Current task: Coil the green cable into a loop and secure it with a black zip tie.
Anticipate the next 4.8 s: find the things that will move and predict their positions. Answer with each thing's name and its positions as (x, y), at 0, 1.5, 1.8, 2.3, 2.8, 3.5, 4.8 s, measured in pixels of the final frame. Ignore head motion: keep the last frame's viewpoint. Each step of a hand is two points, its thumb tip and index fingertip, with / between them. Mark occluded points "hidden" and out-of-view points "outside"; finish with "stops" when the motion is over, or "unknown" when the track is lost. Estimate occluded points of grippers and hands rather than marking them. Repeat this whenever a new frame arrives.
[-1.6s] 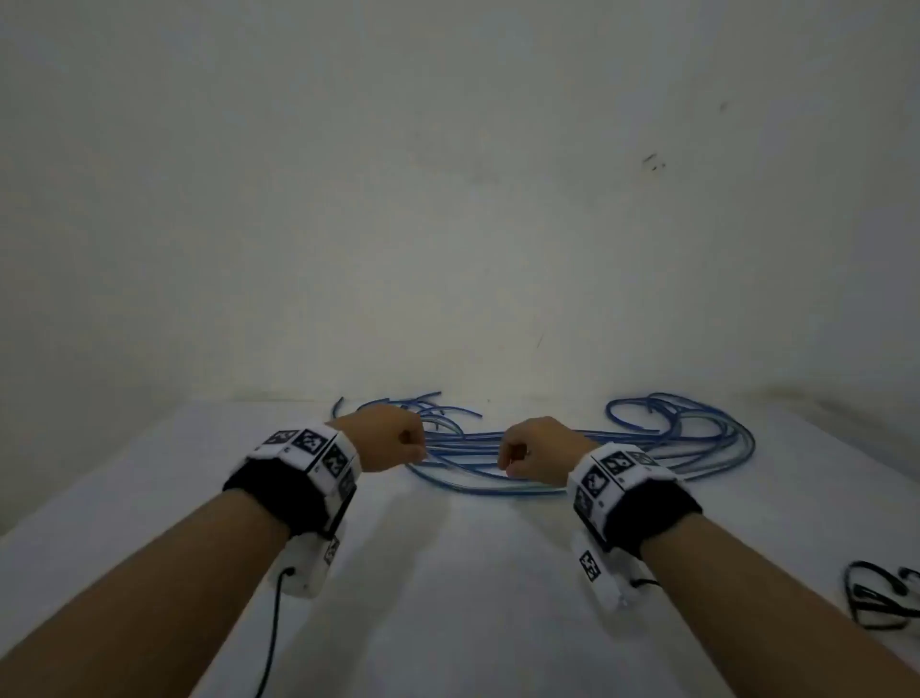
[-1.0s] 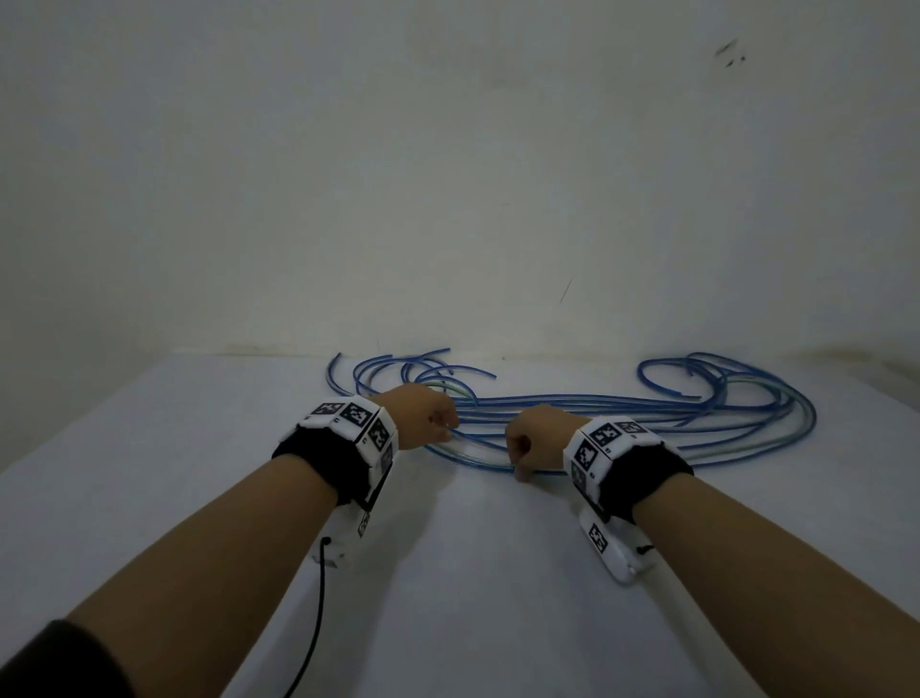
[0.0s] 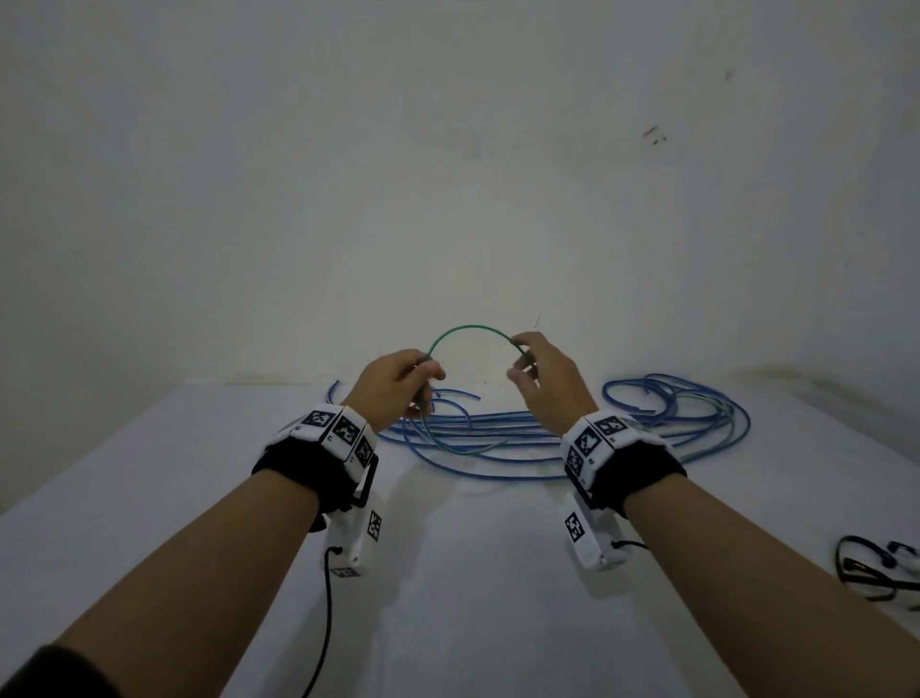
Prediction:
green cable: (473, 327) (434, 340) (455, 376) (480, 382) (484, 373) (477, 371) (431, 369)
left hand: (429, 362)/(440, 380) (452, 339)/(464, 324) (455, 360)/(466, 378) (456, 372)/(465, 406) (459, 366)/(473, 403) (447, 348)/(442, 380) (426, 322)/(437, 337)
right hand: (513, 365)/(512, 345) (481, 424)/(472, 417) (480, 398)/(463, 404) (496, 386)/(496, 382) (534, 371)/(539, 371) (564, 365)/(553, 359) (463, 394)/(452, 416)

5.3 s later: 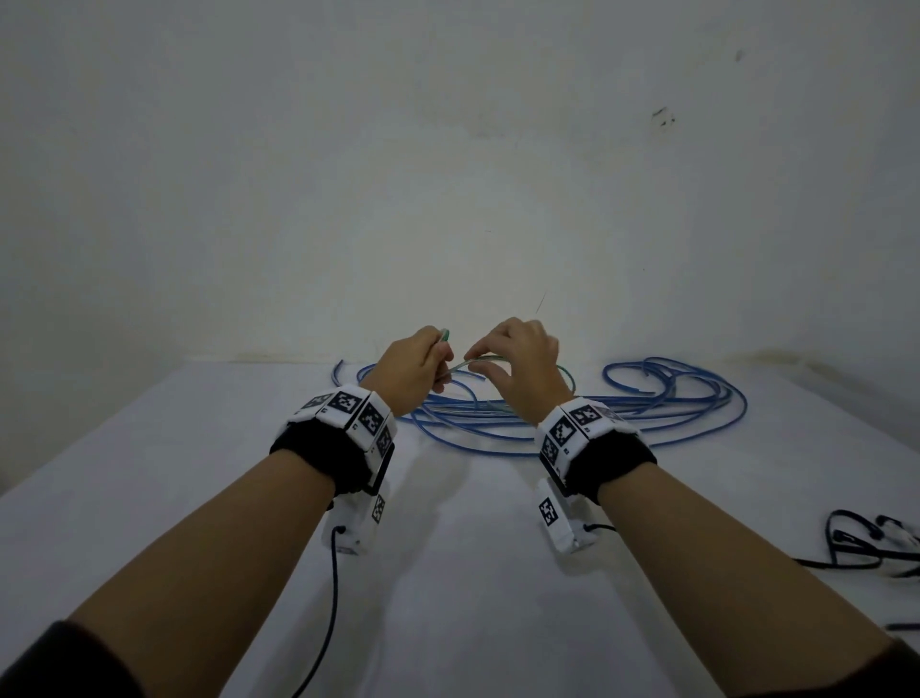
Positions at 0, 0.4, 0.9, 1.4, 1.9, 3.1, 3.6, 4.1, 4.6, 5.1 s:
green cable: (460, 361) (462, 362) (452, 383) (461, 374) (458, 343) (429, 308) (461, 366) (472, 379) (462, 379) (458, 346)
left hand: (442, 336)/(444, 355) (451, 343)/(458, 367) (448, 333)/(449, 366) (442, 330)/(455, 354) (423, 299)/(432, 327) (422, 290)/(435, 304) (453, 342)/(455, 357) (472, 353)/(467, 388) (460, 330)/(461, 358) (435, 307)/(455, 320)
right hand: (472, 361)/(470, 361) (479, 352)/(479, 355) (476, 360)/(479, 371) (536, 355)/(535, 354) (538, 353)/(537, 351) (503, 394)/(509, 389) (490, 377)/(491, 376) (480, 365)/(479, 367) (513, 364)/(521, 357) (500, 387)/(476, 369)

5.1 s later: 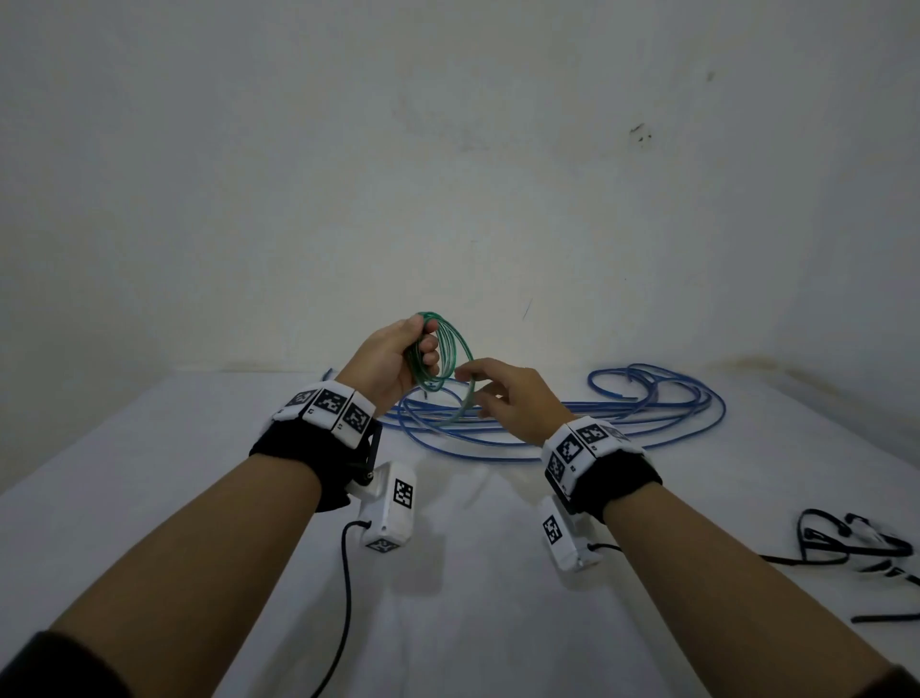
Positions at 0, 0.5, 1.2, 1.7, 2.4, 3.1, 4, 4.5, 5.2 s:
green cable: (441, 353) (448, 354) (462, 387) (466, 392) (498, 355) (475, 364) (573, 388) (725, 422) (737, 442)
left hand: (419, 315)/(437, 328) (427, 312)/(458, 327) (453, 315)/(464, 365) (457, 334)/(453, 341) (437, 339)/(454, 371) (455, 332)/(468, 330) (568, 343)/(576, 371) (701, 385)/(717, 411) (722, 393)/(734, 429)
right hand: (482, 392)/(459, 375) (468, 387)/(464, 393) (483, 346)/(475, 329) (482, 362)/(477, 358) (530, 341)/(528, 338) (500, 346)/(498, 340) (588, 345)/(578, 343) (767, 373)/(740, 382) (870, 540)/(855, 535)

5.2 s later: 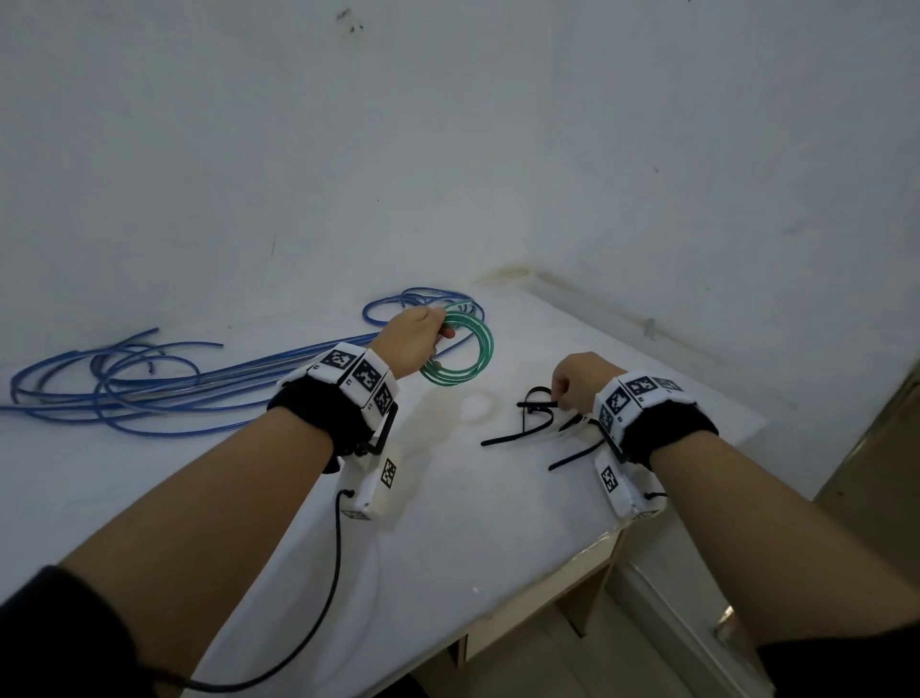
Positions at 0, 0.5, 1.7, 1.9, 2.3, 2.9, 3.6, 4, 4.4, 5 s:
green cable: (456, 348) (370, 336) (36, 368) (32, 367) (45, 375) (51, 387) (64, 407) (67, 408) (85, 402) (70, 396)
black zip tie: hidden (442, 286) (53, 307) (53, 316) (71, 327) (90, 331) (102, 352) (96, 334) (142, 317) (120, 301)
left hand: (440, 303)/(450, 337) (355, 295)/(371, 320) (79, 303)/(81, 319) (76, 299)/(76, 303) (99, 304)/(97, 304) (118, 315)/(103, 326) (132, 331)/(145, 334) (118, 327)/(141, 333) (138, 328)/(154, 344) (129, 328)/(140, 340)
right hand: (565, 403)/(558, 402) (455, 283)/(457, 282) (105, 296)/(102, 298) (101, 288)/(100, 319) (122, 308)/(130, 319) (140, 312)/(148, 319) (167, 312)/(164, 313) (152, 305)/(150, 316) (182, 303)/(179, 308) (160, 303)/(157, 314)

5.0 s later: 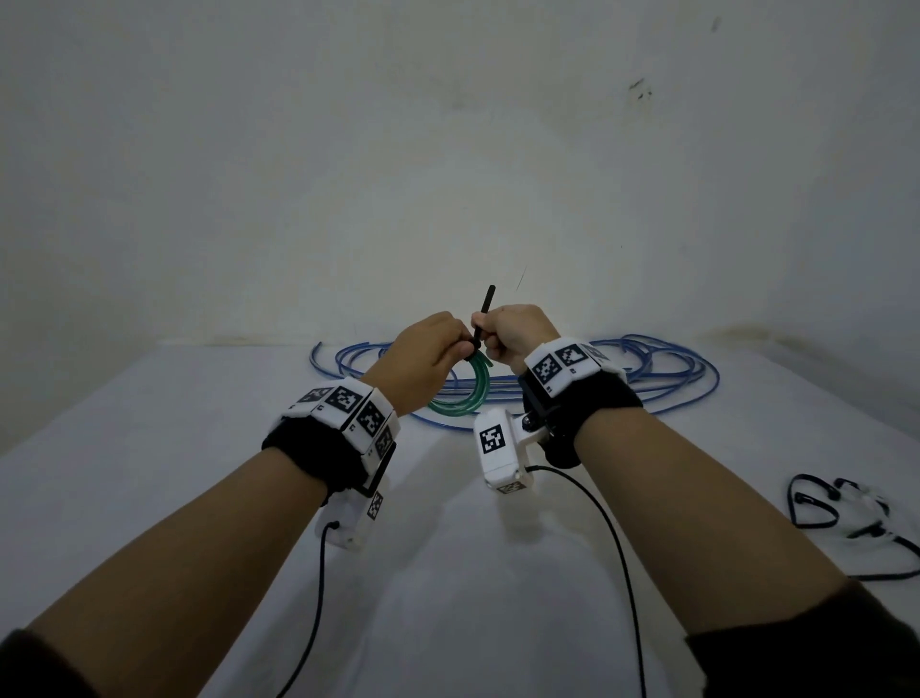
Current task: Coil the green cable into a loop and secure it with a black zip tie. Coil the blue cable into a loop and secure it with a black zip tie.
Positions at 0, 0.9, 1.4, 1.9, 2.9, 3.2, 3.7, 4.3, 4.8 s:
green cable: (459, 384) (320, 334) (187, 368) (164, 410) (173, 415) stops
black zip tie: (482, 318) (312, 282) (206, 319) (172, 368) (195, 373) stops
blue cable: hidden hidden hidden hidden hidden (466, 359) (491, 286) (476, 284) (451, 254)
left hand: (466, 338)/(465, 348) (293, 312)/(301, 304) (170, 348)/(172, 359) (149, 398)/(147, 404) (414, 363)/(411, 357) (437, 367)/(440, 356) (438, 332)/(440, 344) (399, 341)/(417, 348) (386, 291)/(402, 263)
right hand: (474, 321)/(477, 330) (336, 323)/(342, 316) (219, 358)/(221, 354) (184, 384)/(190, 398) (476, 443)/(474, 435) (495, 365)/(490, 361) (541, 288)/(540, 291) (549, 277)/(544, 279) (527, 315)/(508, 319)

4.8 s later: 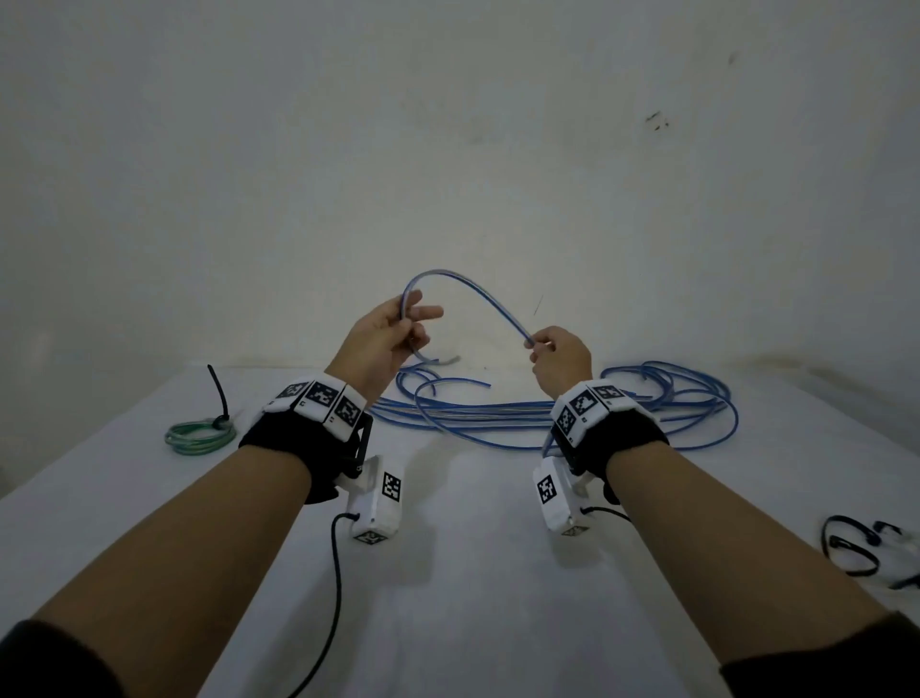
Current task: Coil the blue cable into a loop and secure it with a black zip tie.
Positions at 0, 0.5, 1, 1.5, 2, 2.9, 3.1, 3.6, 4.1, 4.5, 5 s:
blue cable: (469, 285) (446, 340) (425, 333) (451, 360) (435, 345) (415, 314) (410, 343) (421, 369) (430, 373) (418, 369) (405, 330)
left hand: (405, 321)/(420, 293) (417, 305)/(432, 280) (432, 328)/(446, 329) (434, 336)/(440, 378) (391, 309)/(397, 335) (386, 298)/(405, 307) (402, 297)/(412, 312) (421, 340)/(408, 364) (418, 353)/(416, 395) (395, 341)/(394, 369) (374, 305)/(385, 317)
right hand: (544, 344)/(525, 347) (506, 373)/(487, 372) (453, 395)/(444, 393) (455, 356)/(459, 355) (487, 360)/(483, 361) (488, 364)/(475, 364) (451, 373)/(445, 375) (438, 374)/(435, 372) (438, 372)/(439, 379) (463, 373)/(454, 378) (492, 374)/(482, 359)

